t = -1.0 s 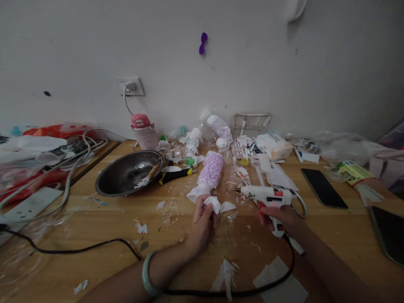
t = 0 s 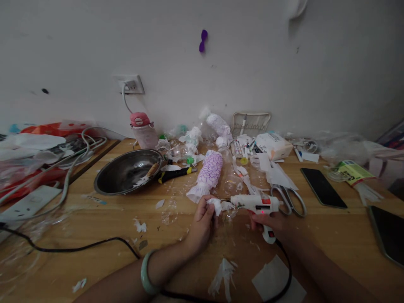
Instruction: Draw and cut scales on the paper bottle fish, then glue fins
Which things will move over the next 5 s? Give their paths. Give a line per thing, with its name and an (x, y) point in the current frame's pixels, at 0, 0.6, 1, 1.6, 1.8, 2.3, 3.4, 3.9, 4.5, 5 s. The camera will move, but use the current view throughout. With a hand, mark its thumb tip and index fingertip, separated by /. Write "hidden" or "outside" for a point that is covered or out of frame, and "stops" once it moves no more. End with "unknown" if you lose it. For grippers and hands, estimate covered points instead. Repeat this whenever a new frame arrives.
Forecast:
right hand: (250, 216)/(255, 231) (250, 216)/(262, 234) (249, 217)/(263, 234) unknown

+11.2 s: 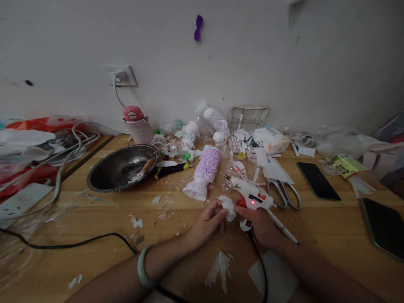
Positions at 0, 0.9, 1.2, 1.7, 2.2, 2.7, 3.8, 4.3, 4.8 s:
small white paper fin: (229, 210) (211, 198) stops
left hand: (229, 209)/(226, 213) (212, 194)/(210, 201) stops
right hand: (235, 206)/(230, 211) (240, 207)/(245, 214) (239, 213)/(241, 210) (240, 212)/(236, 208) (240, 214)/(240, 213) (241, 211)/(252, 223) (246, 209)/(253, 222) (243, 210)/(248, 222) (242, 208)/(253, 223)

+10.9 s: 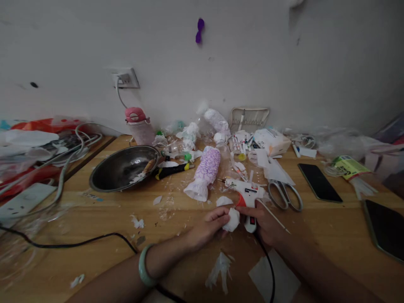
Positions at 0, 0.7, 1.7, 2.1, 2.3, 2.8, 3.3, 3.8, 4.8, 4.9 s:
left hand: (234, 216)/(233, 223) (232, 211)/(230, 220) (234, 214)/(230, 223) (234, 214)/(229, 221) (234, 214)/(229, 222) (234, 216)/(229, 223) (234, 214)/(227, 224) (233, 211)/(227, 216) (233, 215)/(227, 220) (233, 216)/(227, 220)
right hand: (235, 208)/(237, 203) (235, 210)/(235, 205) (234, 213)/(234, 207) (233, 213)/(235, 210) (233, 213)/(236, 212) (233, 215)/(237, 214) (231, 215)/(232, 212) (230, 214)/(229, 208) (231, 213)/(234, 213) (230, 213)/(234, 213)

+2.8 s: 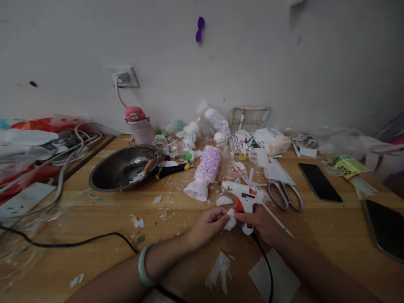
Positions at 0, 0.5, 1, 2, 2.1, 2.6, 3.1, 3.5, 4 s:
small white paper fin: (230, 220) (230, 220) (227, 218) (227, 221) (227, 221) (227, 223) (225, 221) (226, 224) (227, 206)
left hand: (234, 216)/(229, 223) (234, 214)/(227, 223) (233, 211)/(227, 216) (233, 215)/(227, 220) (233, 215)/(227, 220) (235, 215)/(227, 222) (232, 210)/(225, 217) (234, 215)/(227, 223) (223, 202)/(218, 212)
right hand: (234, 215)/(237, 213) (231, 215)/(232, 211) (230, 214)/(229, 208) (231, 213)/(234, 213) (230, 213)/(234, 213) (230, 215)/(229, 213) (229, 212)/(230, 211) (229, 217)/(229, 211) (234, 205)/(239, 203)

